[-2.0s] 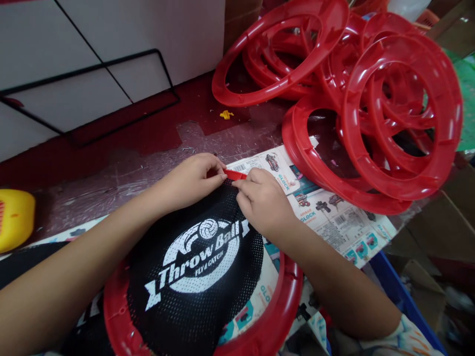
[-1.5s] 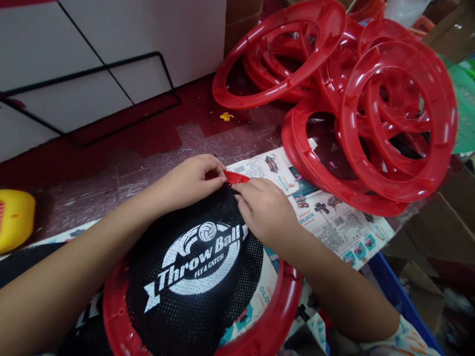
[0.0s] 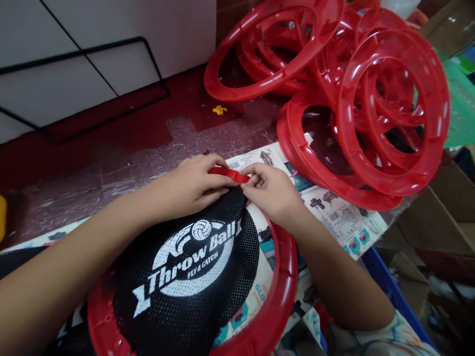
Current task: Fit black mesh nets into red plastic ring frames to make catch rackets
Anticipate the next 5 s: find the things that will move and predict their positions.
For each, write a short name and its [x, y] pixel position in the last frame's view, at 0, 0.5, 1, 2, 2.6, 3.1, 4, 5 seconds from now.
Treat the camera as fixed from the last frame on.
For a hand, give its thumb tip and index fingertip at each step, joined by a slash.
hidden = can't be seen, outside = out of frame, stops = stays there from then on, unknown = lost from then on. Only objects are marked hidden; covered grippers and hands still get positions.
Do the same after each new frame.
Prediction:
black mesh net with Throw Ball logo: [187, 267] [185, 262] [200, 270] [197, 270] [197, 267] [198, 268] [192, 271] [196, 269]
red plastic ring frame with pegs: [193, 275] [190, 269] [207, 274] [203, 274] [203, 272] [205, 274] [198, 273] [204, 272]
left hand: [226, 189]/[238, 186] [203, 176]/[207, 160] [212, 179]/[210, 174] [222, 172]/[218, 177] [220, 172]/[212, 176] [217, 174]/[213, 179] [216, 192]/[227, 176] [226, 179]/[219, 183]
right hand: [247, 186]/[238, 177] [239, 211]/[239, 222] [236, 206]/[229, 213] [243, 184]/[230, 180] [239, 180]/[231, 182] [242, 183]/[234, 190] [239, 211]/[235, 220] [246, 190]/[233, 190]

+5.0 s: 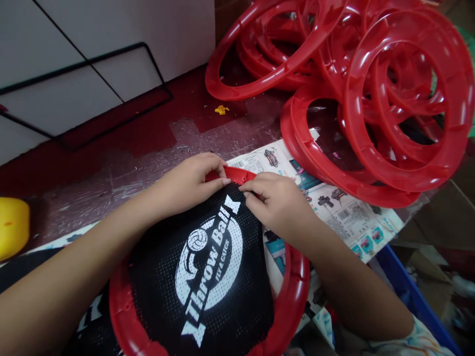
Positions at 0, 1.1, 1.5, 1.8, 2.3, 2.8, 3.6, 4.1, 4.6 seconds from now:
black mesh net with Throw Ball logo: [202, 270] [203, 270] [201, 270] [201, 269] [216, 272] [215, 272] [213, 267] stops
left hand: [230, 180]/[222, 184] [226, 177]/[222, 182] [223, 181]/[224, 184] [220, 182]/[221, 188] [211, 186]/[213, 182] [233, 185]/[230, 189] [230, 176]/[220, 182] [227, 179]/[226, 181] [226, 176]/[228, 177]
right hand: [250, 190]/[236, 190] [246, 180]/[235, 184] [249, 180]/[241, 179] [239, 214]/[244, 220] [237, 203]/[238, 204] [247, 189]/[234, 181] [245, 183]/[235, 186] [250, 185]/[240, 172] [254, 181]/[249, 165]

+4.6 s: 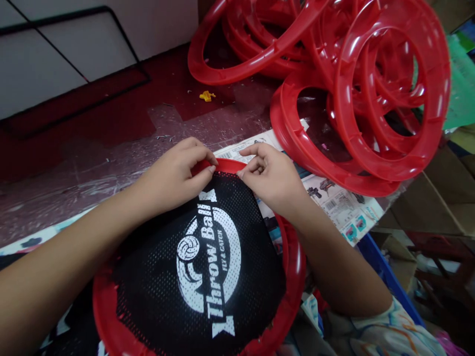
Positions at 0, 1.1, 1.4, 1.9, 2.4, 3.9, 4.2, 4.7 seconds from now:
left hand: [213, 167]/[216, 169] [204, 167]/[205, 162] [221, 174]/[218, 179] [213, 165]/[209, 169] [211, 163]/[208, 167] [218, 166]/[210, 172] stops
right hand: [243, 172]/[238, 155] [233, 191]/[234, 197] [229, 181]/[234, 186] [232, 167]/[234, 174] [233, 164]/[233, 169] [240, 167]/[239, 177] stops

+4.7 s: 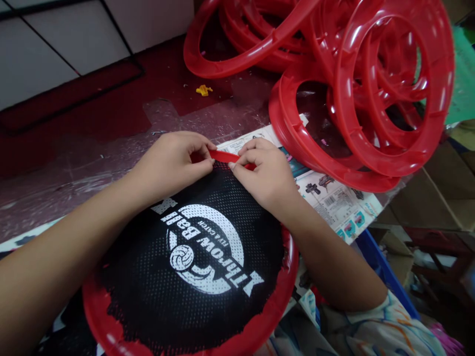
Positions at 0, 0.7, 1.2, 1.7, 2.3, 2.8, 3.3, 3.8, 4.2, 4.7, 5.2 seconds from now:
black mesh net with Throw Ball logo: [193, 257] [194, 256] [196, 255] [194, 256] [199, 253] [198, 255] [196, 256] [195, 256] [192, 256] [192, 255] [202, 248]
red plastic ring frame with pegs: [191, 260] [192, 259] [194, 258] [192, 259] [197, 256] [197, 258] [194, 259] [194, 258] [190, 258] [190, 257] [200, 252]
left hand: [212, 161]/[206, 169] [217, 160]/[209, 168] [217, 160]/[210, 168] [218, 160]/[213, 166] [211, 164]/[217, 167] [213, 169]/[213, 172] [212, 170]/[213, 170] [212, 172]/[212, 172] [212, 170]/[212, 168] [200, 171]/[193, 171] [211, 168]/[208, 153]
right hand: [237, 162]/[235, 172] [239, 162]/[244, 174] [242, 161]/[247, 173] [254, 171]/[260, 181] [254, 190]/[256, 197] [256, 180]/[256, 187] [263, 172]/[261, 179] [262, 169]/[260, 176] [260, 172]/[259, 179] [261, 190]/[258, 195] [265, 173]/[259, 178]

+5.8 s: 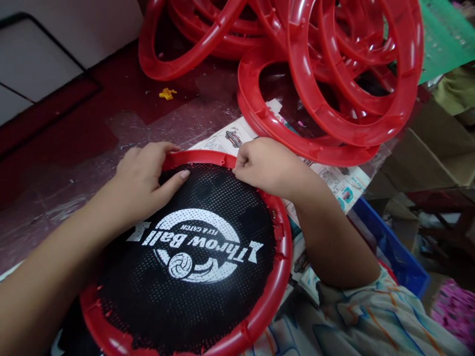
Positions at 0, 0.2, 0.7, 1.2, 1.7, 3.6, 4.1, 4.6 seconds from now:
black mesh net with Throw Ball logo: [187, 253] [186, 253] [185, 254] [185, 253] [187, 252] [179, 233] [119, 283] hidden
red plastic ring frame with pegs: [186, 257] [185, 257] [184, 258] [184, 257] [187, 258] [187, 244] [135, 289] hidden
red plastic ring frame: [355, 53] [355, 53] [355, 53] [355, 53] [355, 53] [432, 30] [289, 3] hidden
left hand: [184, 170]/[178, 149] [185, 169]/[178, 150] [185, 168]/[178, 150] [185, 169]/[178, 150] [188, 169]/[181, 152] [66, 324]/[96, 271] outside unknown
right hand: [244, 169]/[238, 172] [241, 172]/[244, 177] [251, 178]/[251, 184] [255, 171]/[252, 177] [248, 168]/[249, 178] [315, 74]/[327, 63] unknown

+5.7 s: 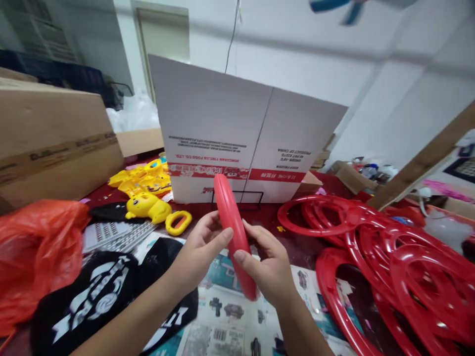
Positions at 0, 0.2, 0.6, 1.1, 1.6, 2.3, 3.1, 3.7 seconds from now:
black mesh net with Throw Ball logo: [240, 230] [244, 231] [227, 213] [250, 198] hidden hidden [252, 276] hidden
red plastic ring frame with pegs: [239, 237] [246, 229] [235, 212] [247, 212] [245, 209] [249, 221] [247, 267] [239, 296]
red plastic ring frame: [232, 237] [233, 230] [221, 215] [233, 209] [233, 207] [240, 222] [242, 250] [239, 272]
left hand: [233, 224]/[231, 210] [236, 222]/[232, 206] [220, 219]/[216, 197] [237, 261]/[235, 229] [236, 265]/[238, 227] [243, 256]/[251, 221] [201, 274]/[217, 243] [195, 297]/[212, 271]
right hand: [234, 248]/[238, 219] [248, 244]/[248, 215] [242, 252]/[242, 217] [243, 269]/[249, 222] [248, 274]/[255, 226] [255, 251]/[249, 222] [274, 257]/[283, 246] [265, 286]/[270, 280]

